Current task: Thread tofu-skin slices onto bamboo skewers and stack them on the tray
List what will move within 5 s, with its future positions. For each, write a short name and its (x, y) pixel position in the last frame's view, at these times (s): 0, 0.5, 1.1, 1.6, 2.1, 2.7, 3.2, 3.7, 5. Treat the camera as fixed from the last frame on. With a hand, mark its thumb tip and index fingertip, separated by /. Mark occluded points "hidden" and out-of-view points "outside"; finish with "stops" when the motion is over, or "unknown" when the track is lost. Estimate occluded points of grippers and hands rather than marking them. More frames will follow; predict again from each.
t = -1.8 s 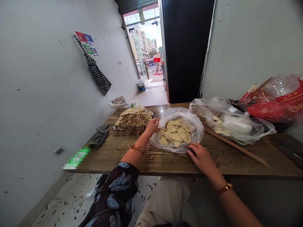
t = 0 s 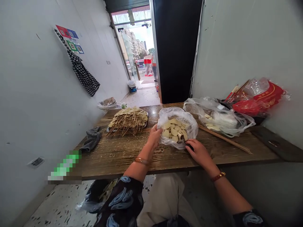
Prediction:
white plastic bag of tofu-skin slices: (177, 128) (175, 128) (173, 129) (172, 128) (170, 129) (170, 127) (168, 125) (170, 129) (172, 131)
left hand: (165, 130)/(164, 124) (159, 128)/(159, 125) (153, 136)/(152, 133) (163, 126)/(164, 120) (159, 129)/(157, 122) (158, 123)/(158, 124) (155, 121)/(155, 122) (158, 123)/(159, 121) (162, 121)/(160, 118)
right hand: (187, 146)/(184, 145) (186, 147)/(184, 144) (186, 147)/(183, 145) (182, 124)/(178, 120) (179, 120)/(179, 120) (177, 109)/(179, 113) (176, 112)/(176, 115) (179, 121)/(178, 119) (175, 107)/(175, 114)

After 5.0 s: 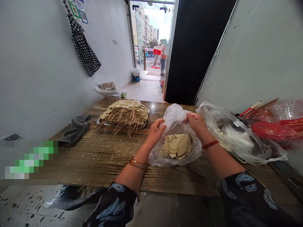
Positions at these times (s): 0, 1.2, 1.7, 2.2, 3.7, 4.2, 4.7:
thick bundle of bamboo skewers: (240, 166) (240, 166) (240, 166) (245, 179) (188, 200) (221, 173) (241, 172)
small bunch of bamboo skewers: hidden hidden hidden hidden hidden (136, 198) (158, 218)
left hand: (167, 126)/(165, 122) (172, 143)/(167, 126) (163, 157)/(159, 140) (160, 159)/(157, 145) (176, 189)/(173, 199) (129, 171)/(133, 170) (141, 176)/(141, 174)
right hand: (186, 113)/(183, 121) (185, 174)/(183, 159) (217, 158)/(216, 149) (233, 166)/(231, 165) (190, 203)/(188, 201) (221, 181)/(219, 178) (227, 160)/(225, 150)

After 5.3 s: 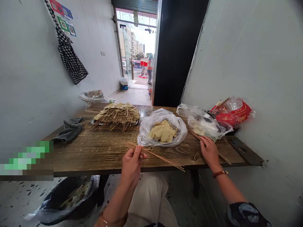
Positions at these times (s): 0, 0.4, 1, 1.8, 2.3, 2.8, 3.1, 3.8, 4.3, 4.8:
small bunch of bamboo skewers: (154, 155) (157, 150) (201, 140) (201, 144) stops
single bamboo skewer: hidden hidden hidden hidden hidden (200, 138) (184, 159) (184, 158) (183, 159) (183, 161)
left hand: (142, 146)/(143, 148) (158, 146)/(160, 148) (156, 146)/(157, 145) (155, 146)/(157, 145) (155, 147)/(156, 146) (155, 147)/(157, 146) (156, 145)/(158, 144) (163, 138)/(163, 138) (163, 138)/(165, 137) (159, 133)/(159, 132)
right hand: (201, 141)/(197, 137) (171, 161)/(165, 153) (201, 141)/(199, 141) (201, 137)/(200, 138) (201, 138)/(199, 137) (200, 138)/(197, 137) (180, 145)/(179, 148) stops

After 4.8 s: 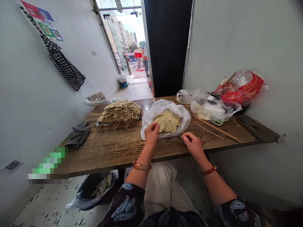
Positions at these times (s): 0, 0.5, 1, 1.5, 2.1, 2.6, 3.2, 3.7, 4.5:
single bamboo skewer: (188, 148) (187, 148) (188, 150) (184, 149) (182, 151) (181, 149) (175, 147) (176, 149) (169, 168)
oval tofu-skin slice: hidden hidden (158, 129) (158, 130) (155, 129) (154, 127) (149, 126) (149, 134) (158, 150)
left hand: (160, 125)/(159, 124) (155, 128)/(156, 129) (156, 129)/(156, 129) (160, 131)/(159, 127) (151, 129)/(153, 130) (151, 126)/(153, 127) (150, 129)/(151, 128) (149, 135)/(149, 133) (157, 150)/(155, 149)
right hand: (183, 136)/(182, 138) (182, 137)/(181, 139) (182, 137)/(181, 139) (178, 136)/(177, 137) (175, 140)/(174, 141) (178, 141)/(174, 137) (173, 143)/(171, 144) (176, 151)/(173, 146) (173, 175)/(166, 167)

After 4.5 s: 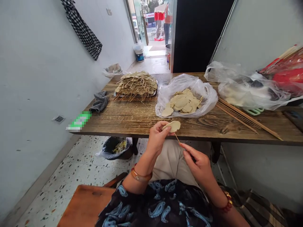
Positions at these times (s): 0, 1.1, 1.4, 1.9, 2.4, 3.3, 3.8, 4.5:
single bamboo skewer: (182, 146) (184, 146) (184, 146) (183, 147) (183, 147) (185, 145) (182, 149) (187, 141)
oval tofu-skin slice: (173, 127) (176, 128) (174, 129) (174, 131) (175, 132) (179, 136) (174, 133) (186, 138)
left hand: (172, 127)/(170, 125) (176, 129)/(174, 128) (174, 129)/(172, 128) (172, 130)/(172, 130) (174, 131)/(173, 131) (178, 136)/(176, 135) (174, 131)/(175, 135) (168, 114)/(169, 113)
right hand: (185, 153)/(179, 145) (186, 150)/(180, 142) (186, 152)/(180, 144) (185, 153)/(179, 145) (185, 152)/(179, 144) (185, 149)/(180, 145) (183, 151)/(179, 150) (190, 148)/(186, 147)

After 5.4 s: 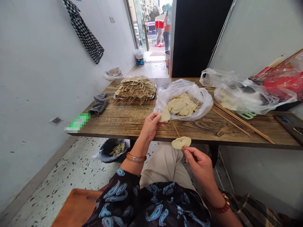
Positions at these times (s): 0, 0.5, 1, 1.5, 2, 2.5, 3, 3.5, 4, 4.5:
oval tofu-skin slice: (181, 143) (177, 145) (177, 144) (178, 143) (178, 143) (177, 143) (177, 143) (178, 141) (179, 141) (179, 137)
oval tofu-skin slice: (164, 117) (166, 122) (166, 122) (168, 124) (168, 125) (168, 125) (169, 126) (174, 129) stops
left hand: (163, 116)/(161, 117) (166, 123)/(164, 121) (165, 123)/(164, 122) (169, 125)/(168, 124) (168, 125)/(166, 124) (168, 125)/(166, 125) (168, 126)/(167, 126) (173, 130)/(170, 129) (174, 128)/(178, 127) (178, 129)/(179, 128)

